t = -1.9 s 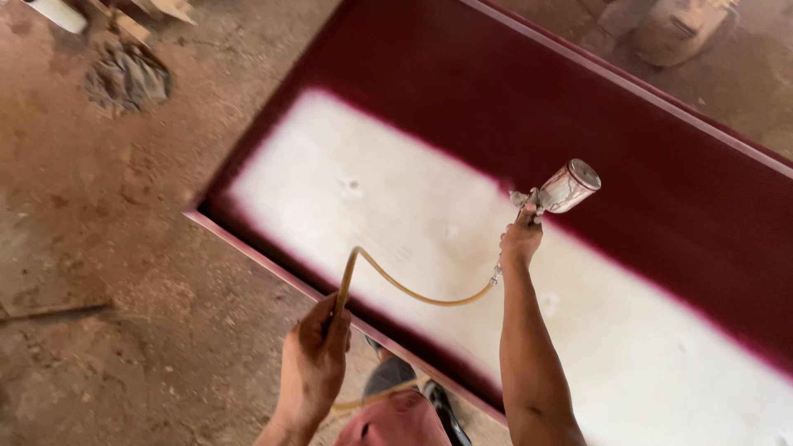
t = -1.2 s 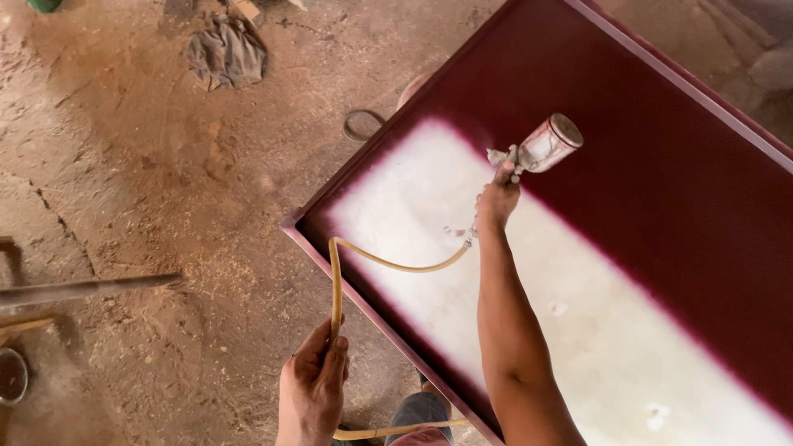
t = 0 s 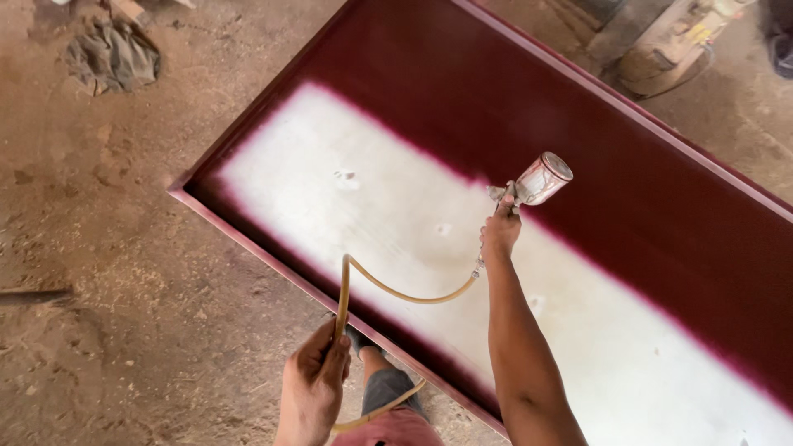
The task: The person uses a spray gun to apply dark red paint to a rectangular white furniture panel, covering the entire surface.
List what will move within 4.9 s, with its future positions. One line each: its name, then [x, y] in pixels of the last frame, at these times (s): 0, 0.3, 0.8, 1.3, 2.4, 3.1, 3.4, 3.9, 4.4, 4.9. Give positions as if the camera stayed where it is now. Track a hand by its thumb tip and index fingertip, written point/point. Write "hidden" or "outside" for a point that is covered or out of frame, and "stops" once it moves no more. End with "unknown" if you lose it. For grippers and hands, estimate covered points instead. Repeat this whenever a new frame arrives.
metal paint spray gun with cup: [522, 192] [575, 220] [665, 290] [756, 364] outside [771, 364] [700, 320] [566, 240] [472, 184] [383, 100]
yellow air hose: [361, 269] [423, 306] [536, 378] outside outside outside [597, 403] [408, 315] [294, 258] [236, 240]
left hand: [346, 334]/[354, 328] [406, 383]/[407, 357] outside/[512, 425] outside outside outside outside/[550, 445] [375, 389]/[378, 374] [280, 351]/[282, 334] [244, 358]/[241, 337]
right hand: [511, 192]/[495, 207] [566, 219]/[545, 234] [657, 295]/[629, 304] [749, 371]/[713, 379] outside [764, 370]/[727, 378] [693, 323]/[661, 331] [557, 241]/[536, 255] [462, 182]/[446, 196] [379, 111]/[370, 134]

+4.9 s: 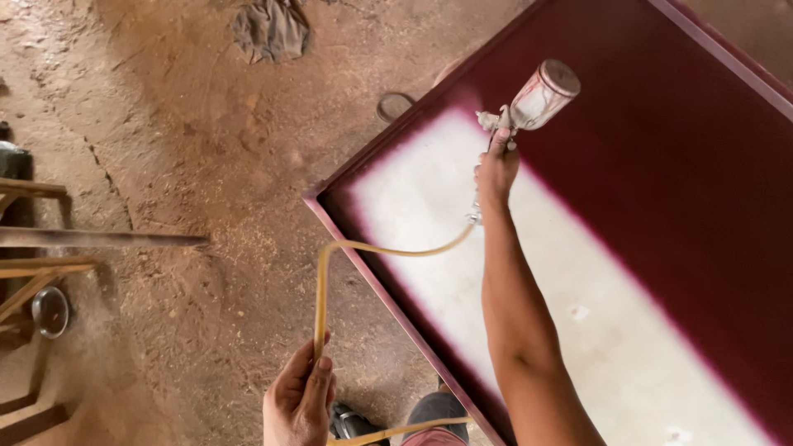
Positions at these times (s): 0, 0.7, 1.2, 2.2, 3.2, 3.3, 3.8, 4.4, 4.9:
metal paint spray gun with cup: [517, 120] [394, 161] [409, 149] [460, 90] [638, 253] [671, 275] outside outside outside
yellow air hose: [341, 244] [302, 294] [317, 276] [330, 236] [431, 296] [454, 315] outside outside outside
left hand: [325, 361]/[325, 336] [297, 355]/[299, 338] [308, 342]/[310, 325] [326, 329]/[324, 310] [397, 381]/[396, 355] [414, 399]/[415, 369] outside outside outside
right hand: [509, 132]/[490, 151] [389, 184]/[397, 201] [401, 171]/[412, 182] [451, 111]/[446, 125] [628, 251]/[600, 261] [660, 275]/[629, 281] outside/[771, 409] outside outside

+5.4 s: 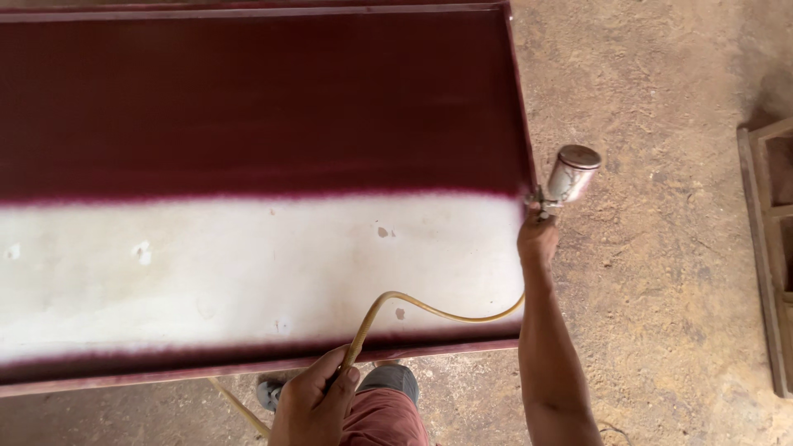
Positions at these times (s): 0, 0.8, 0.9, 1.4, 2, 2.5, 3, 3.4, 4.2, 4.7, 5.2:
metal paint spray gun with cup: [554, 196] [300, 162] [264, 154] [394, 151] [363, 149] [165, 159] [20, 154] outside [69, 168] [165, 158] [307, 185]
yellow air hose: [401, 296] [143, 320] [116, 323] [240, 281] [115, 313] outside outside outside outside outside [146, 319]
left hand: [354, 370]/[357, 346] [156, 419]/[153, 392] [141, 422]/[137, 395] [209, 357]/[217, 344] [60, 405]/[72, 383] outside outside outside outside outside [132, 395]/[144, 374]
right hand: [535, 204]/[536, 216] [290, 175]/[293, 197] [258, 172]/[262, 192] [382, 169]/[390, 181] [353, 155]/[356, 179] [155, 164]/[171, 189] [7, 160]/[35, 184] outside [53, 175]/[72, 193] [158, 174]/[169, 194] [300, 195]/[301, 217]

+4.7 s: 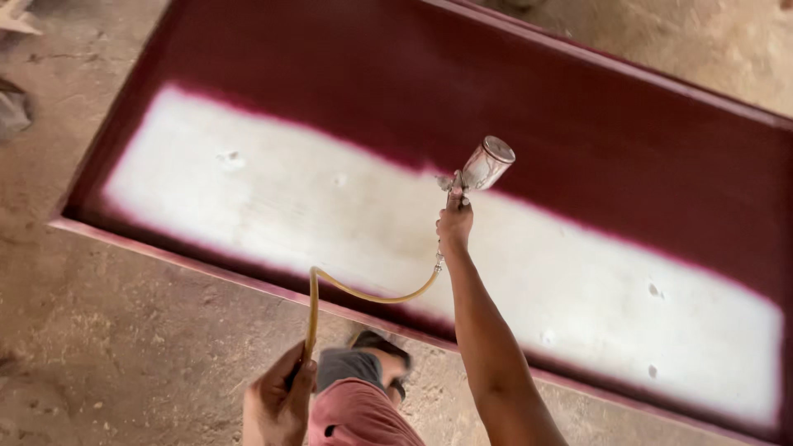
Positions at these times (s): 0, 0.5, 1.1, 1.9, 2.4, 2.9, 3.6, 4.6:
metal paint spray gun with cup: [467, 181] [586, 244] [695, 286] outside [710, 285] [576, 161] [635, 154] [688, 165]
yellow air hose: [328, 279] [471, 335] [598, 353] [703, 378] [621, 349] [484, 279] [520, 250] [569, 265]
left hand: [307, 368]/[304, 347] [461, 408]/[458, 388] [579, 404]/[571, 389] [654, 418]/[652, 427] [592, 407]/[585, 387] [494, 381]/[477, 350] [516, 355]/[499, 326] [553, 370]/[533, 343]
right hand: [458, 193]/[448, 211] [580, 252]/[564, 271] [684, 296]/[657, 310] [778, 327]/[760, 340] [705, 294]/[677, 307] [575, 178]/[546, 199] [626, 161]/[604, 181] [675, 176]/[657, 193]

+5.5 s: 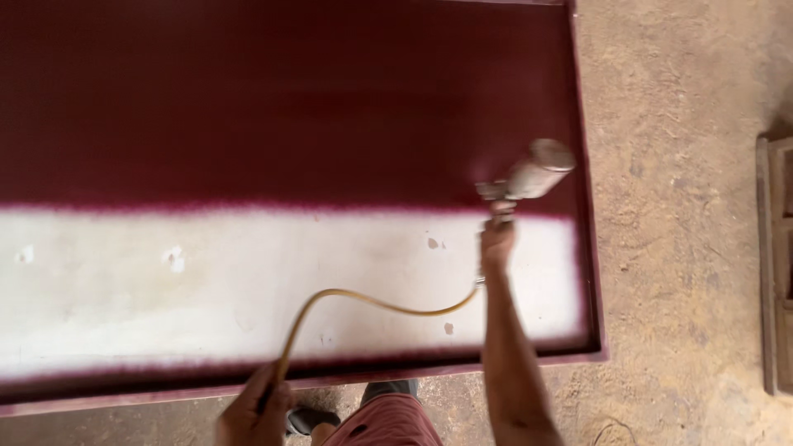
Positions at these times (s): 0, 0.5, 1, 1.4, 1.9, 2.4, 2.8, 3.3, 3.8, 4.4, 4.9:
metal paint spray gun with cup: [515, 187] [482, 230] [618, 234] [482, 224] [264, 213] [111, 224] outside outside outside outside outside
yellow air hose: [348, 294] [375, 341] [457, 330] [322, 351] outside outside outside outside outside outside outside
left hand: [282, 390]/[281, 364] [316, 396]/[316, 377] [378, 393]/[377, 377] [255, 429]/[253, 401] outside outside outside outside outside outside outside
right hand: [489, 213]/[493, 208] [469, 258]/[473, 266] [592, 241]/[597, 253] [472, 233]/[465, 247] [254, 219]/[256, 237] [97, 234]/[109, 253] outside outside outside outside outside

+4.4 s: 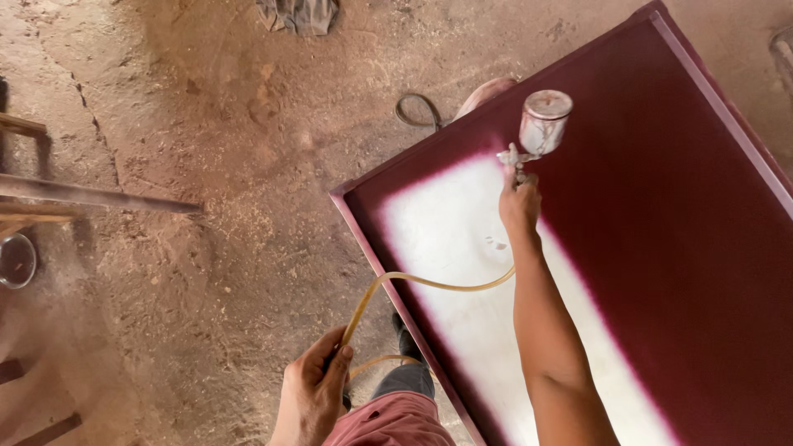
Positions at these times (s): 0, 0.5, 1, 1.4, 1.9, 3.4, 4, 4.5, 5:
metal paint spray gun with cup: [530, 146] [457, 192] [457, 190] [530, 146] [449, 205] [478, 192] [580, 210] [658, 293] [762, 412]
yellow air hose: [396, 275] [363, 298] [368, 299] [395, 276] [360, 307] [369, 299] [400, 263] [480, 329] outside
left hand: [349, 348]/[348, 331] [337, 348]/[335, 330] [337, 350]/[336, 333] [342, 347]/[345, 332] [337, 349]/[338, 332] [341, 360]/[340, 340] [355, 357]/[350, 328] [426, 415]/[427, 382] outside
right hand: [508, 170]/[517, 185] [449, 216]/[453, 228] [449, 217]/[456, 230] [504, 170]/[517, 184] [442, 230]/[447, 242] [468, 220]/[457, 232] [571, 213]/[543, 229] [658, 290]/[619, 304] [749, 416]/[701, 412]

